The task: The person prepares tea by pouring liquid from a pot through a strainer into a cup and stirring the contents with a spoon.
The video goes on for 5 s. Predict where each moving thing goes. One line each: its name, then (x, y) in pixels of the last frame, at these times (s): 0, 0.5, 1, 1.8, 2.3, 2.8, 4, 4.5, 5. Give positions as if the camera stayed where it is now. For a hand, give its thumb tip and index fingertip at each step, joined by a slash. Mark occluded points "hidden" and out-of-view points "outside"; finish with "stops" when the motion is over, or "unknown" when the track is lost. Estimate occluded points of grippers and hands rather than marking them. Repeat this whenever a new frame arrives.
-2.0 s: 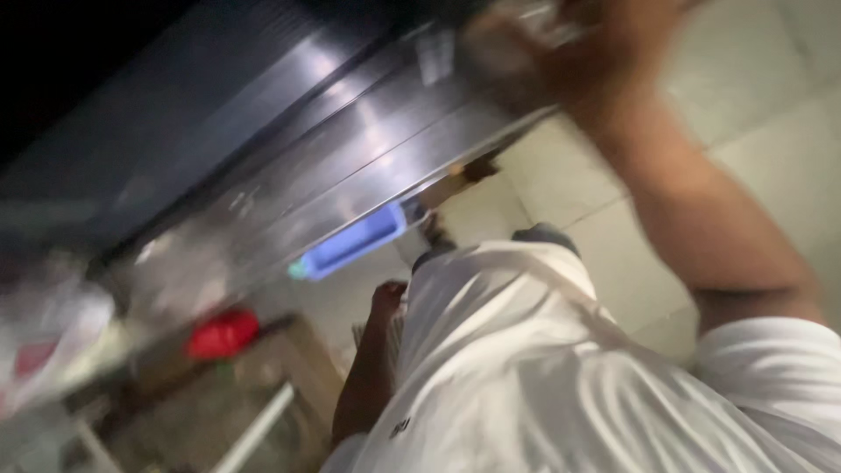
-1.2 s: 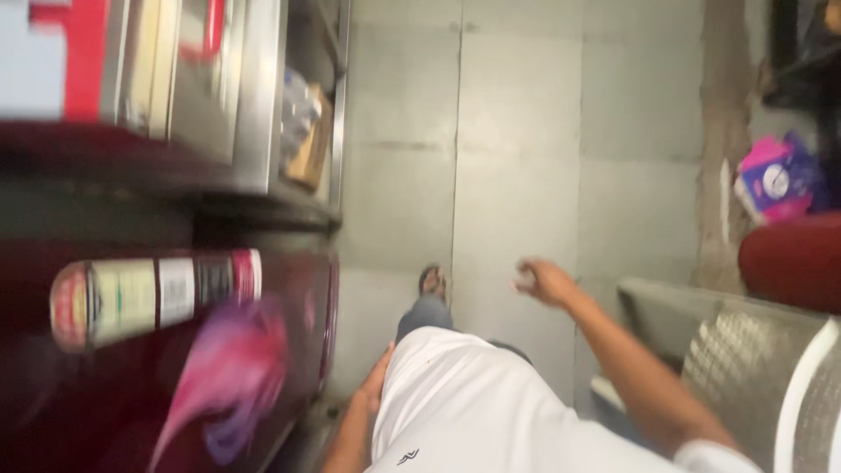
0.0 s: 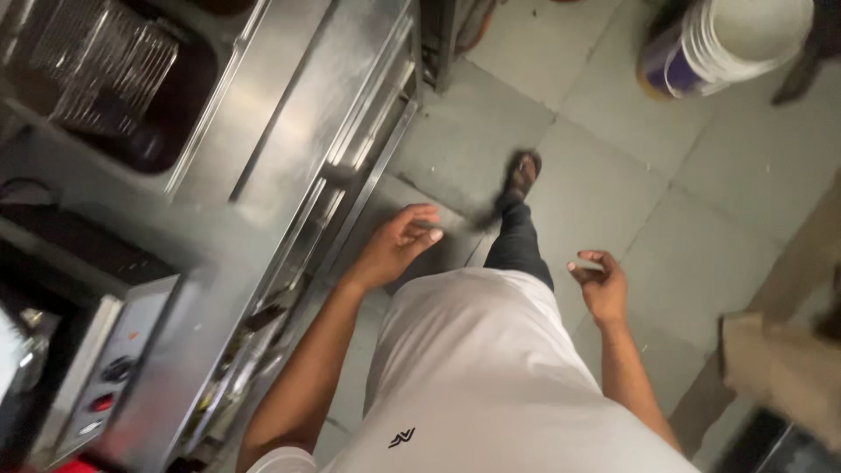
steel strainer with wire handle: hidden hidden outside outside outside (518, 50) (507, 44) (483, 70) (490, 72)
dark strainer with flat handle: hidden hidden hidden outside outside (532, 19) (514, 39) (494, 64) (500, 66)
right hand: (573, 264)/(583, 258) outside outside outside outside outside outside outside outside

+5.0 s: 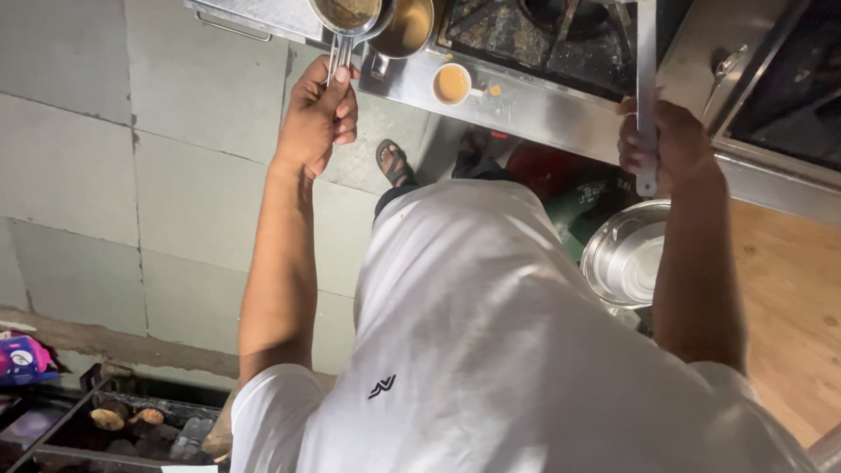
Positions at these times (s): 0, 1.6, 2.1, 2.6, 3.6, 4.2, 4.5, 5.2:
long-handled saucepan: (644, 16) outside stops
steel strainer with wire handle: (347, 11) (375, 52) (364, 60) (351, 46) (402, 12) (398, 8) (420, 6) outside
dark strainer with flat handle: (360, 17) (390, 52) (378, 56) (362, 45) (410, 16) (414, 13) (435, 9) outside
left hand: (345, 68)/(355, 81) (374, 122)/(385, 132) (372, 128)/(382, 136) (353, 119)/(370, 130) (389, 77)/(405, 96) (381, 64)/(397, 100) (395, 70)/(415, 102) (547, 34)/(529, 52)
right hand: (645, 106)/(625, 111) outside unknown

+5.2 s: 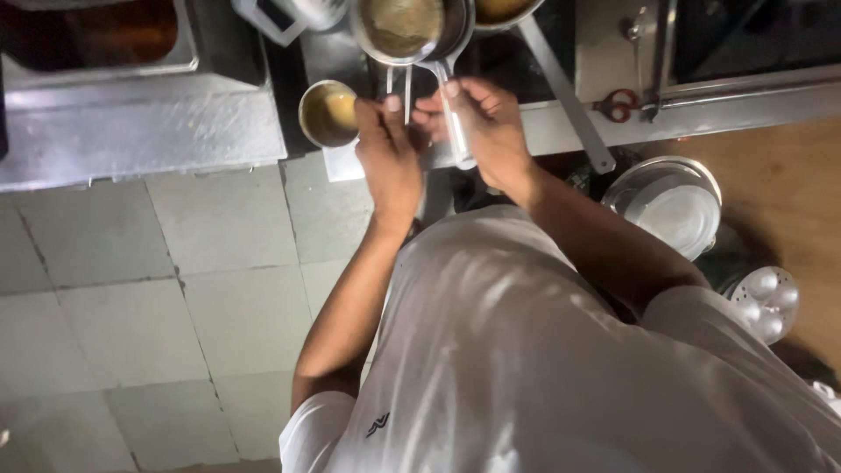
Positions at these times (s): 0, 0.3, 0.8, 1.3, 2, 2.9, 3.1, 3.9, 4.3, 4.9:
long-handled saucepan: (503, 11) (503, 11) (503, 11) (503, 11) (503, 11) (503, 11) (503, 11) outside (478, 7) (487, 22)
steel strainer with wire handle: (398, 21) outside outside outside outside hidden hidden hidden hidden hidden
dark strainer with flat handle: (434, 26) outside outside outside outside (361, 48) (311, 95) (272, 107) (311, 95) (310, 94)
left hand: (399, 97)/(397, 114) (381, 73)/(385, 94) (428, 53)/(448, 55) (429, 47)/(451, 50) (473, 77)/(480, 20) (390, 116)/(391, 106) (357, 168)/(352, 152) (321, 176)/(316, 158) (329, 155)/(335, 159) (262, 138)/(318, 136)
right hand: (453, 86)/(436, 95) (555, 35)/(540, 41) outside outside outside (446, 83)/(444, 61) (530, 62)/(534, 74) (555, 62)/(551, 98) (559, 97)/(557, 120) (537, 71)/(534, 98)

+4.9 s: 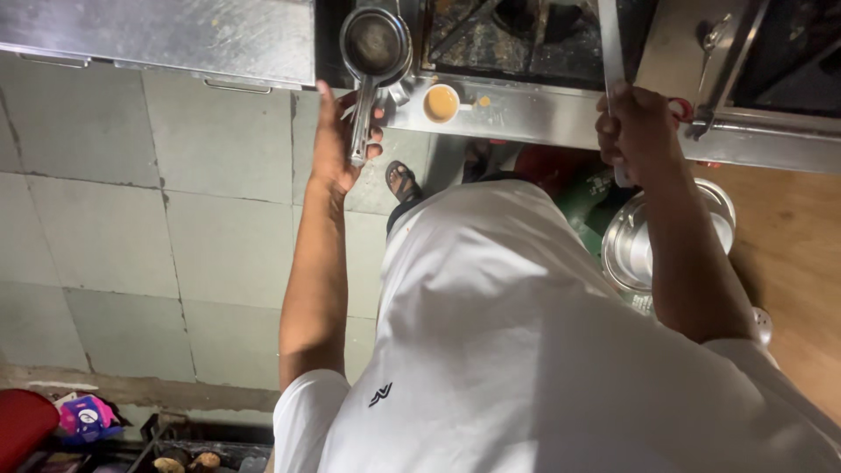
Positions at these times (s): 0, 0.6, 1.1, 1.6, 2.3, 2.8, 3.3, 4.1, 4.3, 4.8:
long-handled saucepan: (608, 20) (573, 1) outside outside outside outside outside outside outside outside
dark strainer with flat handle: (374, 43) (357, 69) stops
left hand: (318, 79)/(371, 90) (497, 173)/(485, 151) (503, 168)/(494, 157) (485, 182)/(485, 171) (492, 168)/(495, 163) (499, 168)/(501, 159) (475, 173)/(481, 172) (474, 169)/(481, 168) (481, 167)/(483, 165) (484, 166)/(479, 165)
right hand: (618, 82)/(604, 109) (605, 123)/(588, 147) (631, 114)/(602, 143) (636, 115)/(604, 144) (655, 125)/(641, 150) (616, 124)/(599, 150) (620, 122)/(596, 149) (621, 123)/(595, 148) (621, 124)/(595, 149) (632, 115)/(593, 139)

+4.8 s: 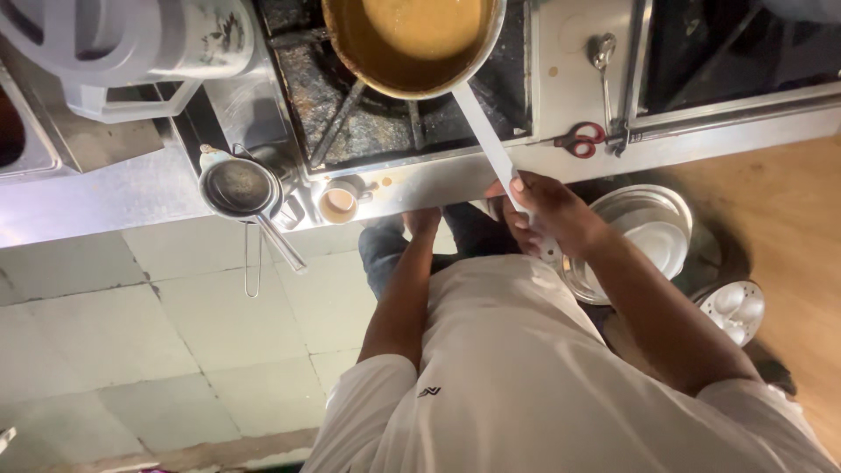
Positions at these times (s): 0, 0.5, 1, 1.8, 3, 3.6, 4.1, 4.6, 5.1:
long-handled saucepan: (414, 35) (432, 68) (330, 256) (271, 315) (254, 295) (300, 226) (286, 218) (256, 269) (256, 269)
steel strainer with wire handle: (240, 193) (240, 193) (240, 193) hidden hidden hidden hidden hidden (224, 227)
dark strainer with flat handle: (239, 188) (239, 188) (239, 188) (218, 197) (210, 207) (193, 223) (224, 220) (273, 185) (314, 169)
left hand: (432, 187)/(428, 184) (402, 199)/(409, 197) (276, 253)/(231, 244) (231, 241)/(246, 243) (222, 245)/(235, 252) (215, 274)/(235, 275) (244, 280)/(261, 271) (300, 261)/(311, 248) (276, 279)/(232, 251)
right hand: (514, 180)/(490, 198) (514, 165)/(517, 187) (455, 257)/(464, 272) (425, 316)/(435, 330) (399, 280)/(412, 295) (407, 233)/(411, 248) (390, 231)/(380, 237) (340, 294)/(334, 275) (340, 265)/(344, 263)

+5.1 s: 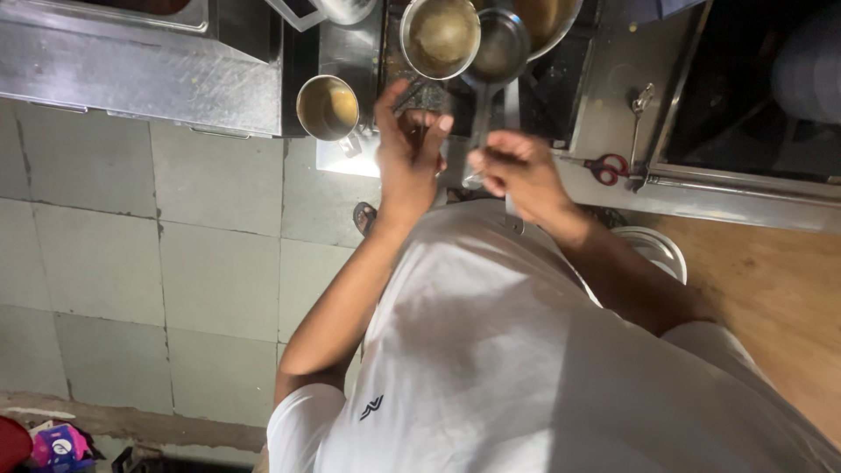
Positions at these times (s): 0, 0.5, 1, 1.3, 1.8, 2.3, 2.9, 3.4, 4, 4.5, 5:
long-handled saucepan: (545, 21) (545, 21) (477, 24) (474, 38) (444, 79) (356, 117) (355, 122) (356, 119) (356, 115) (361, 113) (376, 112)
steel strainer with wire handle: (440, 35) (445, 54) (312, 100) (273, 92) (343, 92) stops
dark strainer with flat handle: (495, 47) (447, 63) (318, 108) (280, 97) (344, 99) stops
left hand: (442, 123)/(404, 88) (453, 116)/(436, 123) (337, 154)/(346, 154) (292, 149)/(305, 137) (322, 144)/(347, 153) (330, 145)/(353, 153) (339, 138)/(362, 143) (335, 139)/(358, 143) (332, 140)/(355, 145) stops
right hand: (475, 154)/(478, 155) (450, 166)/(443, 165) (531, 129)/(499, 142) (513, 130)/(505, 149) (528, 186)/(527, 202) (471, 206)/(481, 218) (472, 206)/(485, 214) (476, 205)/(487, 206) (473, 202)/(484, 201) (470, 203)/(478, 202) (481, 195)/(481, 214)

